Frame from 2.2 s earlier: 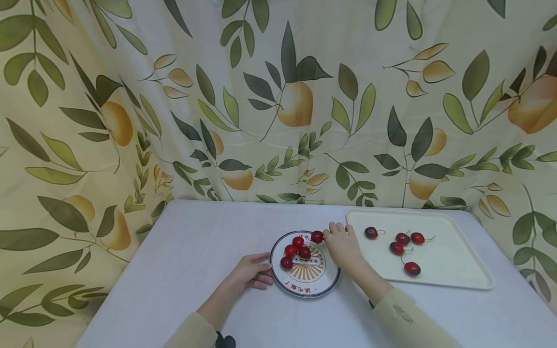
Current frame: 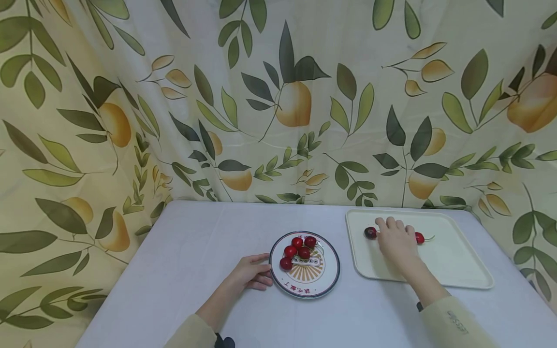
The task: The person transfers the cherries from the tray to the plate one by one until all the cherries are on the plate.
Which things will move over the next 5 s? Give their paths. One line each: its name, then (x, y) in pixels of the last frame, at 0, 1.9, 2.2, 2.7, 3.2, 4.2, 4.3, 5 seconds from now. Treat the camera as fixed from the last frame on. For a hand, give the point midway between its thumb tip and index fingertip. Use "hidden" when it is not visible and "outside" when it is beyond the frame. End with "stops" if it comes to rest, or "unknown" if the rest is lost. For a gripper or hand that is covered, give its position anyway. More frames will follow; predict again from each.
red cherry: (419, 238) (418, 236) (417, 237) (411, 220) (371, 213) (305, 257) (303, 261) (304, 264)
right hand: (387, 228) (436, 245) (436, 246) (428, 230) (392, 223) (328, 260) stops

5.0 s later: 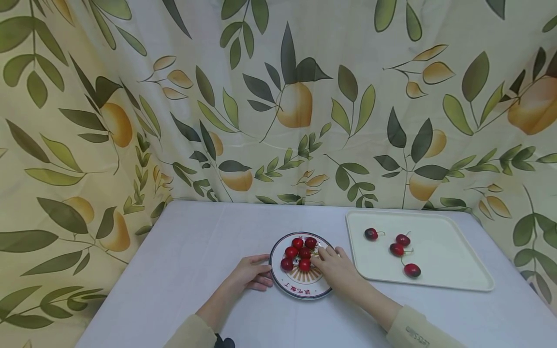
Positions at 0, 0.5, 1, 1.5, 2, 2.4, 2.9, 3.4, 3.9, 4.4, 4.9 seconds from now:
red cherry: (412, 270) (412, 270) (412, 270) (412, 270) (412, 270) (412, 270) (412, 269) (409, 264) (404, 255) (374, 243) (331, 251)
right hand: (326, 264) (327, 262) (356, 249) (397, 248) (412, 260) (421, 265) (426, 266) (426, 266) (422, 259) (395, 247) (353, 254)

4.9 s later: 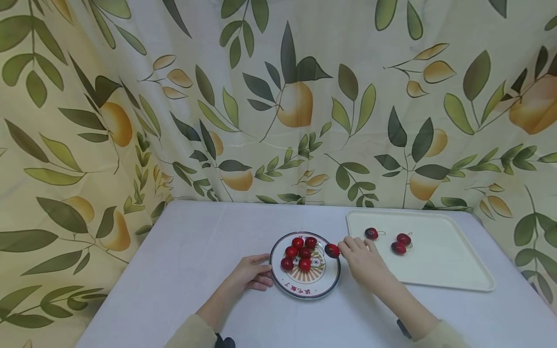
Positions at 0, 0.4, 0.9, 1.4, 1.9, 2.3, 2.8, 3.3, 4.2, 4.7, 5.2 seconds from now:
red cherry: (332, 250) (307, 263) (298, 271) (296, 273) (297, 278) stops
red cherry: (399, 247) (399, 247) (399, 247) (399, 247) (399, 247) (399, 247) (399, 247) (399, 247) (399, 247) (399, 247) (388, 240)
right hand: (354, 254) (330, 265) (320, 275) (318, 277) (317, 278) (333, 258) (378, 244) (407, 247) (417, 250) (418, 251) (406, 246)

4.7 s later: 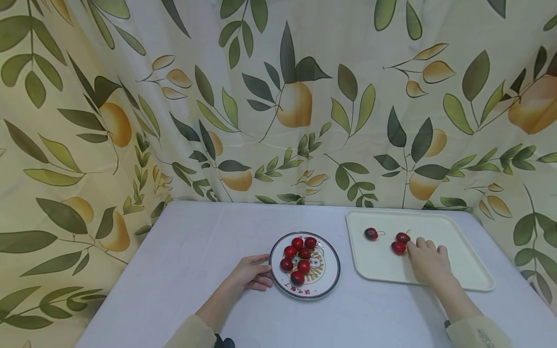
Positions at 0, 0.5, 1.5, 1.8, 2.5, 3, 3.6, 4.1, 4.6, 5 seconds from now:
red cherry: (399, 247) (388, 240) (325, 247) (321, 250) stops
right hand: (417, 251) (406, 246) (345, 251) (339, 252) (339, 254) (353, 243) (398, 233) (416, 236) (422, 240) (422, 242)

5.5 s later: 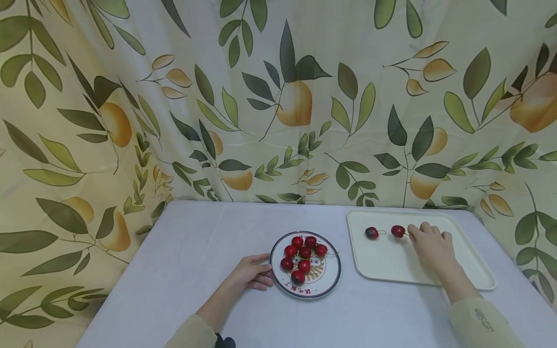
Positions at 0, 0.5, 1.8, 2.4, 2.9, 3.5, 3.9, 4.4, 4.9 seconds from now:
red cherry: (398, 231) (368, 225) (317, 259) stops
right hand: (418, 236) (390, 231) (337, 262) (335, 263) (348, 248) (380, 232) (388, 232) (391, 236) (391, 237)

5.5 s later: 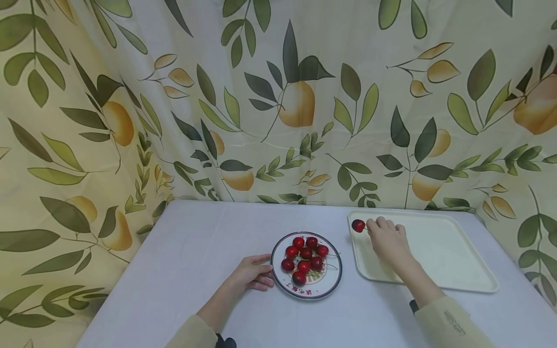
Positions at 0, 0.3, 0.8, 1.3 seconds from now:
red cherry: (358, 225) (340, 230) (318, 258) (315, 274)
right hand: (378, 232) (360, 238) (338, 262) (334, 277)

